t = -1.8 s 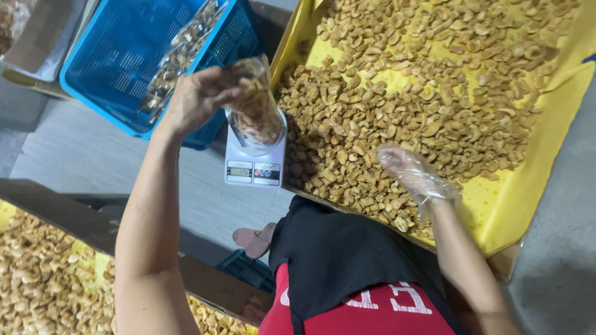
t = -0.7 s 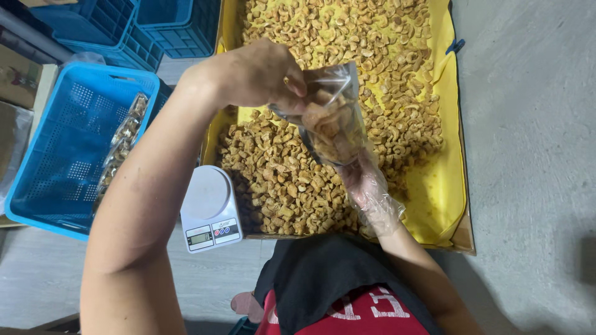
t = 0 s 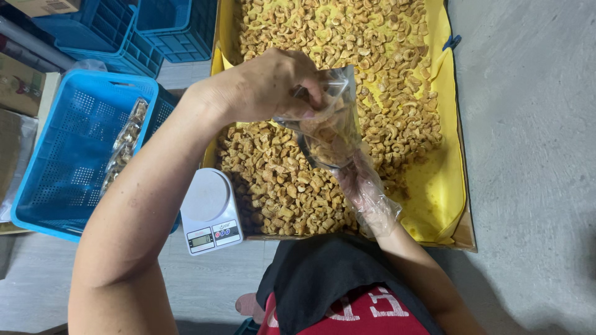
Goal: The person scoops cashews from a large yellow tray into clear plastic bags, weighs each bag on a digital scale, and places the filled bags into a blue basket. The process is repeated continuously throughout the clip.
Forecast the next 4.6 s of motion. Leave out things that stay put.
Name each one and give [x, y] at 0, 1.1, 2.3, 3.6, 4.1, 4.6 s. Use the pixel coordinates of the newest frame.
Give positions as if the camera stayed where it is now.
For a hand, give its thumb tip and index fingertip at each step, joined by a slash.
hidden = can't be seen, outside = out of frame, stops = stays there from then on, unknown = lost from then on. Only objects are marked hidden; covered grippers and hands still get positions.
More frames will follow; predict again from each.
clear plastic bag of cashews: [328, 121] [325, 129] [322, 204] [321, 209] [290, 208] [80, 125]
left hand: [314, 115]/[321, 102] [304, 114]/[311, 113] [310, 160]/[304, 160] [286, 166]/[289, 162] [264, 171]/[269, 181] [64, 133]/[72, 114]
right hand: [358, 151]/[345, 142] [355, 155]/[341, 144] [329, 164]/[319, 147] [329, 151]/[325, 152] [282, 149]/[279, 153] [192, 107]/[190, 103]

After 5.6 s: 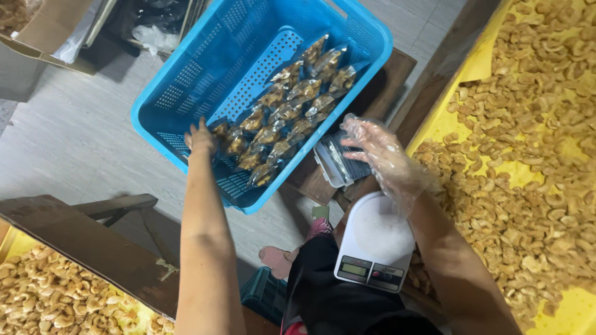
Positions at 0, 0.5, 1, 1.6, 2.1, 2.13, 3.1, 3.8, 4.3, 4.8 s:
clear plastic bag of cashews: [220, 132] [233, 127] stops
empty silvery plastic bag: hidden hidden [332, 148] [488, 226] [559, 316] [556, 317] [561, 257] [569, 261] [554, 252] [555, 235]
left hand: [217, 130]/[202, 110] [335, 156]/[322, 149] [323, 148]/[320, 150] [560, 269]/[530, 255] [576, 309]/[567, 311] [574, 308]/[565, 310] [534, 249]/[528, 253] [543, 263]/[532, 259] [546, 269]/[540, 267] [531, 247]/[535, 245]
right hand: [360, 133]/[350, 124] [438, 173]/[424, 161] [451, 193]/[445, 182] [562, 235]/outside [563, 255]/[594, 237] [557, 254]/[586, 237] [580, 272]/[560, 259] outside/[575, 273] [564, 266]/[550, 256] [548, 255]/[544, 249]

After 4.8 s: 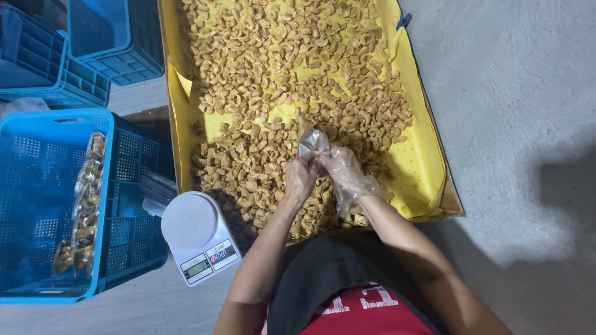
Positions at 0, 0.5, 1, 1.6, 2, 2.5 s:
empty silvery plastic bag: [312, 140] [299, 145] [305, 134] [310, 142] [305, 148] [315, 143]
left hand: [309, 159]/[315, 155] [299, 165]/[307, 140] [300, 160]/[292, 128] [261, 145]/[250, 134] [267, 142]/[266, 144] [264, 143]/[269, 143]
right hand: [320, 155]/[317, 154] [315, 139]/[312, 135] [306, 141]/[305, 125] [338, 149]/[336, 140] [335, 152]/[330, 153] [345, 143]/[340, 142]

